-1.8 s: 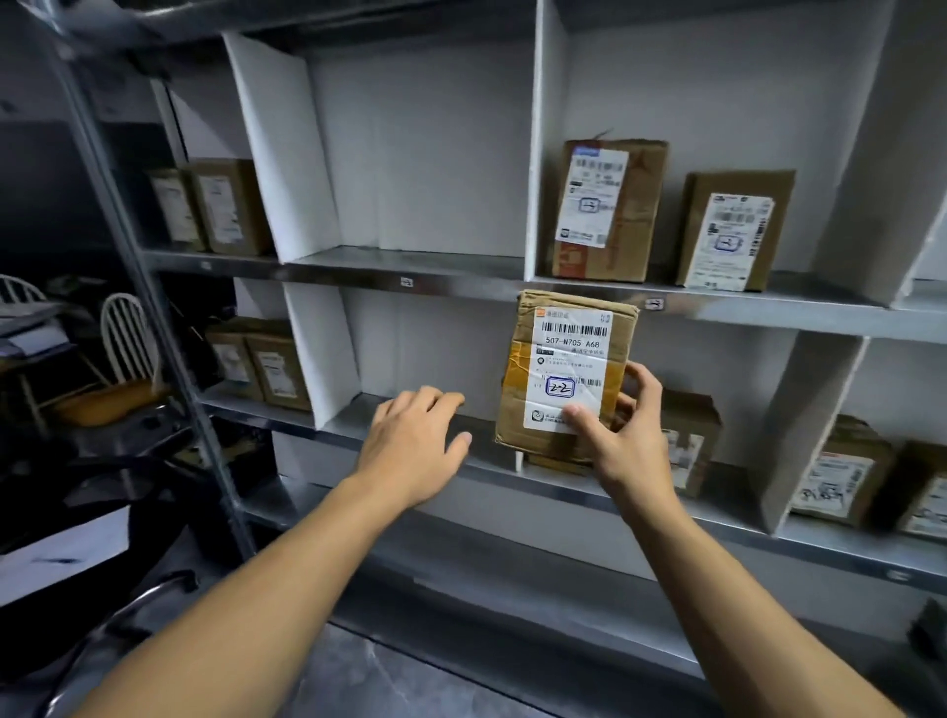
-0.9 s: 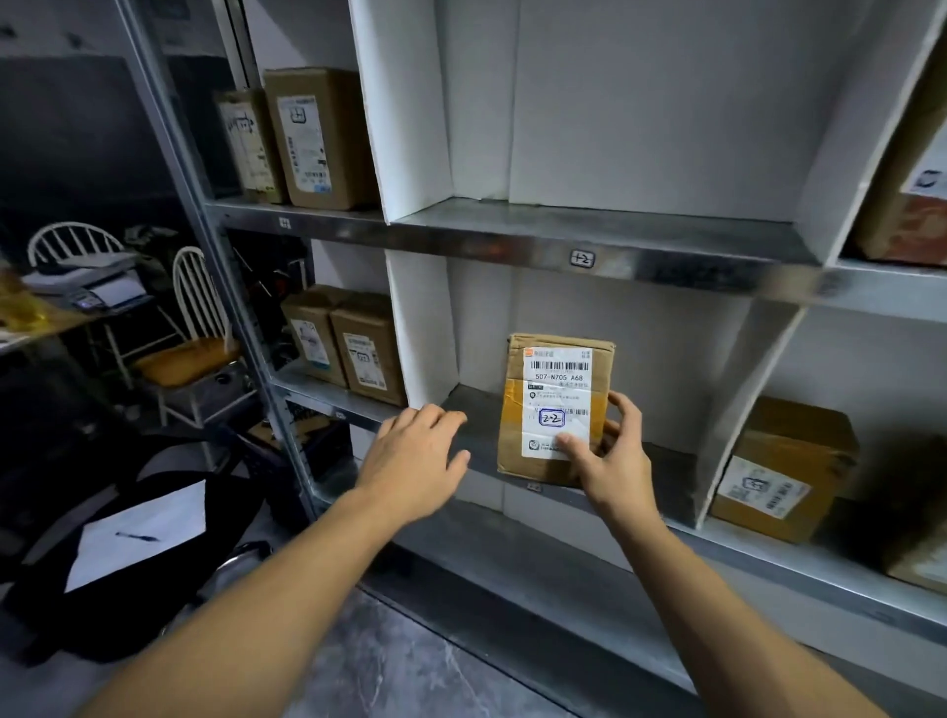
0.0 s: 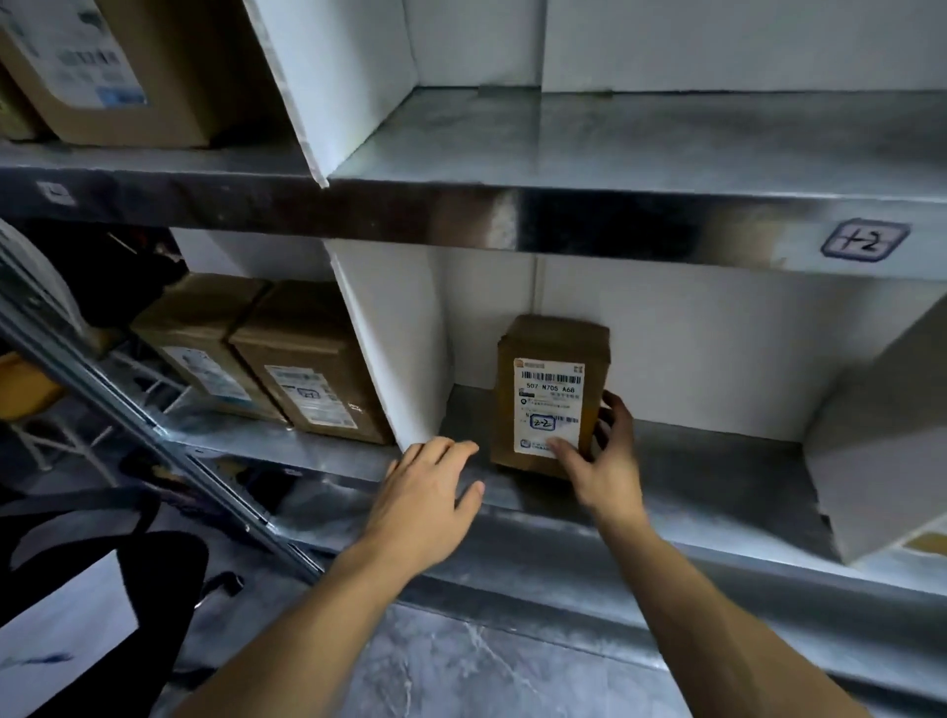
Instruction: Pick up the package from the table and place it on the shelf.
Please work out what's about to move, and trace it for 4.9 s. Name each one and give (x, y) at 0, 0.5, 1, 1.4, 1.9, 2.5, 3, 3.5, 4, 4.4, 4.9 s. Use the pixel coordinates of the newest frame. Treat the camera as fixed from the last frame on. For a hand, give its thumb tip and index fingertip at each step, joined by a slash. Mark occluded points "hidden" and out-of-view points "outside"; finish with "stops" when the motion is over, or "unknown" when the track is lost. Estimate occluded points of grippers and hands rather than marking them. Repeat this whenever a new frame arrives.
left hand: (479, 477)/(475, 437) (468, 492)/(474, 453) (620, 539)/(628, 491) outside unknown
right hand: (548, 440)/(594, 392) (545, 458)/(590, 410) (707, 565)/(726, 538) outside unknown

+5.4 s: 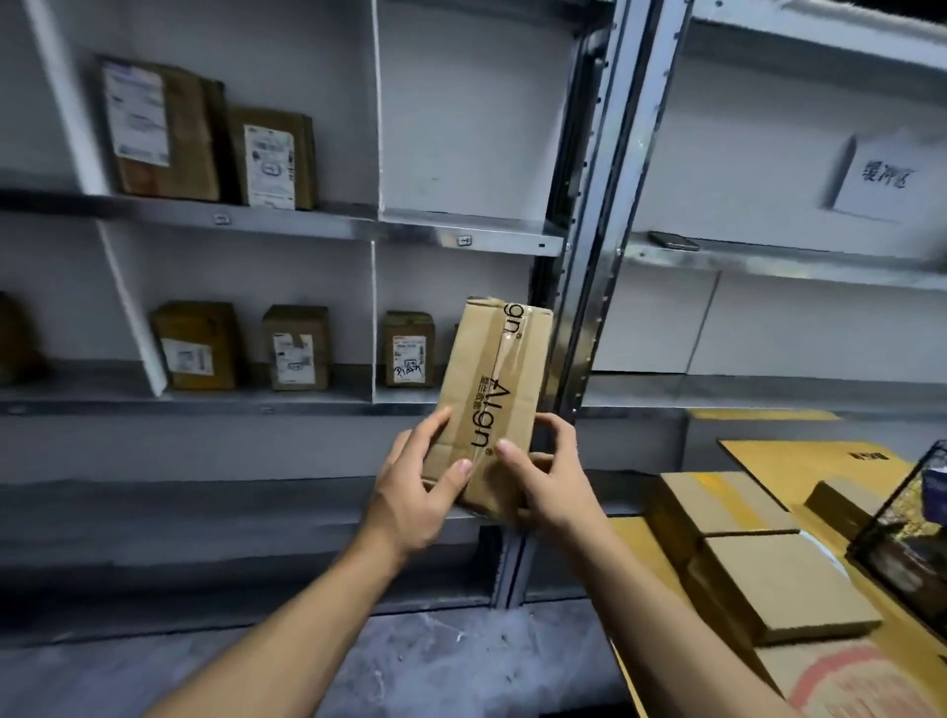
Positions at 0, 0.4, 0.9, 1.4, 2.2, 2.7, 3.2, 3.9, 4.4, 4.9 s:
cardboard box printed Align: (493, 407) (366, 361) (191, 330) (105, 326) (32, 310) outside (13, 330) outside (35, 307) (78, 315)
left hand: (467, 460)/(452, 405) (307, 399)/(301, 360) (137, 375)/(129, 339) (69, 387)/(49, 339) outside outside outside outside outside (10, 348)/(17, 331)
right hand: (497, 441)/(529, 410) (386, 401)/(412, 370) (252, 374)/(248, 340) (121, 353)/(161, 327) (47, 338)/(89, 305) (13, 338)/(55, 308) (21, 354)/(78, 327) outside/(37, 323) (45, 330)/(87, 309) (93, 341)/(144, 327)

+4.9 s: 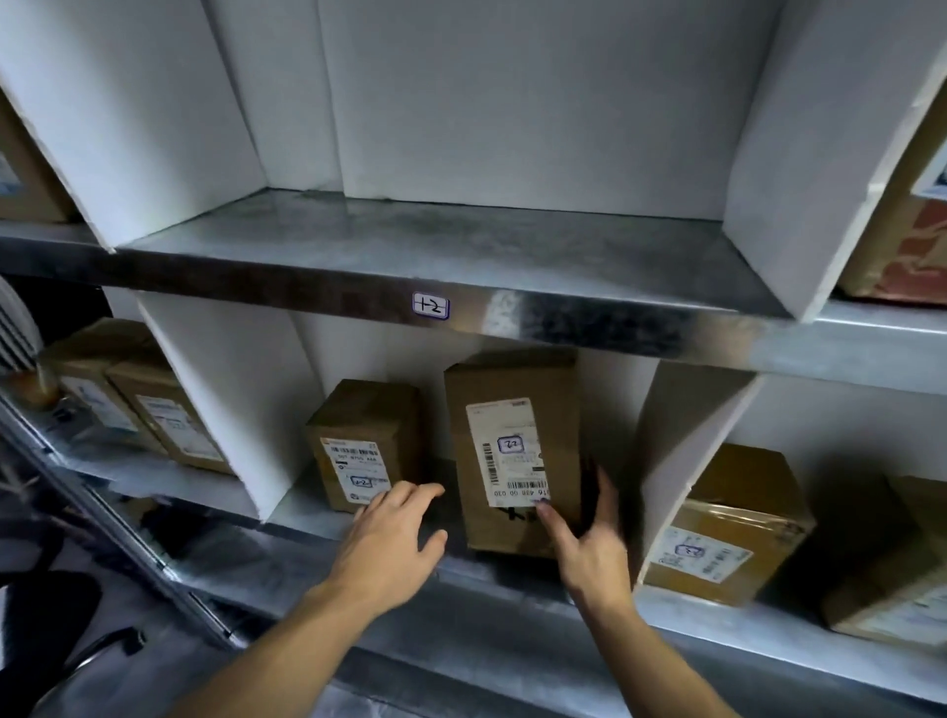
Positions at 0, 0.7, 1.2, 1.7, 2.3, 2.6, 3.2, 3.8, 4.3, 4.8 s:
cardboard box printed Align: (516, 452) (524, 458) (517, 474) stops
left hand: (445, 522)/(442, 477) (425, 531)/(423, 485) (418, 623)/(428, 554) outside unknown
right hand: (541, 504)/(596, 468) (534, 528)/(581, 485) (539, 635)/(563, 600) outside unknown

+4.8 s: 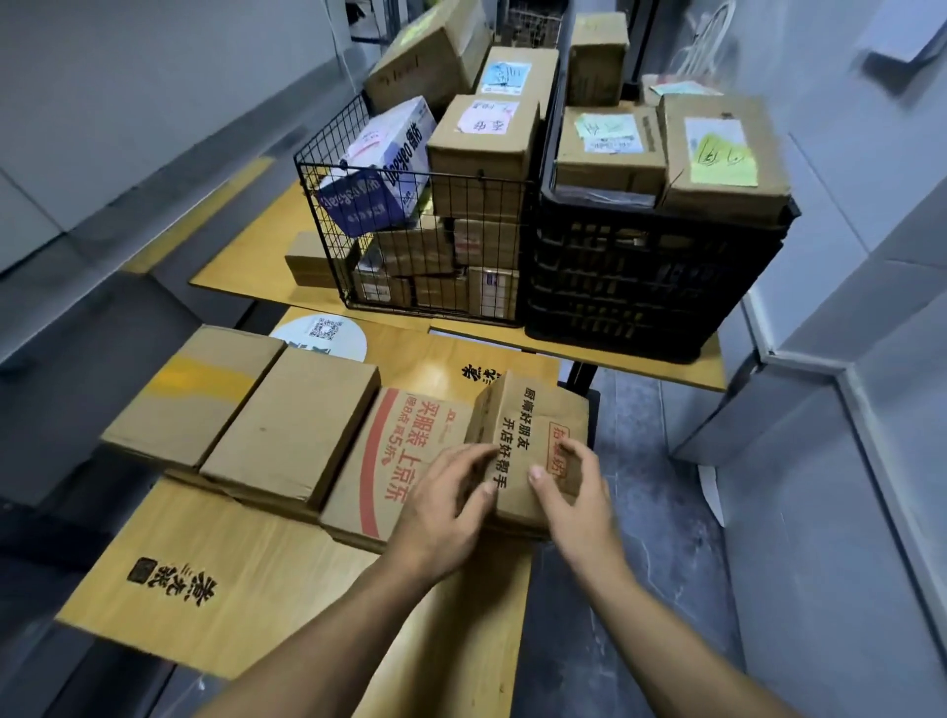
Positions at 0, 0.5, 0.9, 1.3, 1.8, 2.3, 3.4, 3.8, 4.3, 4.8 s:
small cardboard box with black Chinese print: (528, 452) (511, 402) (472, 380) (476, 375) (413, 398) (172, 508) hidden hidden hidden hidden
left hand: (490, 481)/(494, 442) (475, 438)/(458, 390) (457, 428)/(443, 370) (409, 411)/(388, 359) (384, 445)/(341, 389) (168, 573)/(81, 515) unknown
right hand: (533, 467)/(558, 434) (555, 439)/(556, 396) (503, 404)/(521, 352) (500, 407)/(535, 346) (484, 415)/(488, 366) (227, 547)/(251, 429) unknown

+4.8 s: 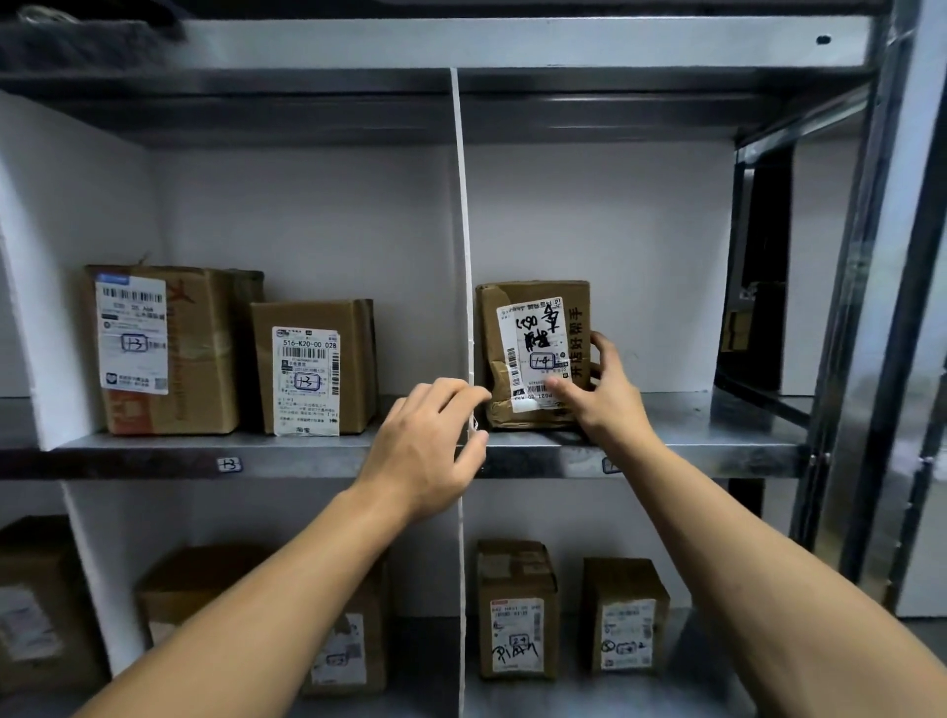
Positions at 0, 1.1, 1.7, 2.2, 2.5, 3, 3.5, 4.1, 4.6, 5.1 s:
left hand: (481, 430)/(484, 395) (603, 683)/(619, 619) outside unknown
right hand: (544, 376)/(582, 331) outside outside unknown

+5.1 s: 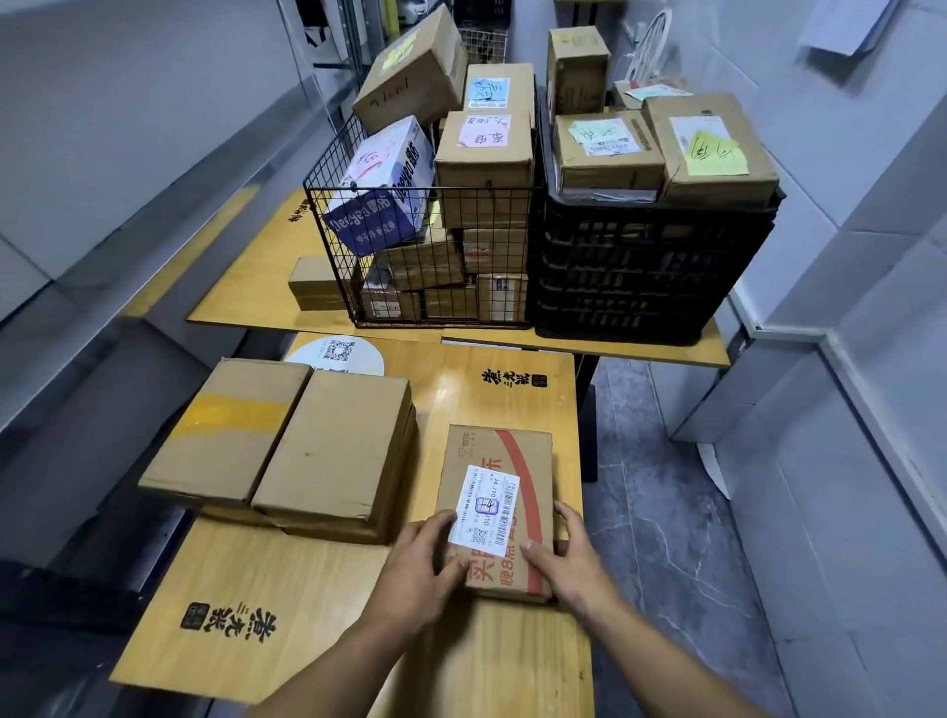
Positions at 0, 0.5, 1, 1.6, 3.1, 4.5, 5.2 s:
cardboard box with red stripe and red print: (496, 511) (487, 419) (259, 307) outside hidden hidden hidden
plain brown cardboard box: (339, 452) (339, 452) (339, 452) (339, 452) (339, 452) (339, 452) (369, 439)
left hand: (464, 554)/(455, 504) (445, 500)/(433, 440) outside unknown
right hand: (521, 544)/(549, 501) (499, 463)/(543, 412) (232, 393)/(285, 307) unknown

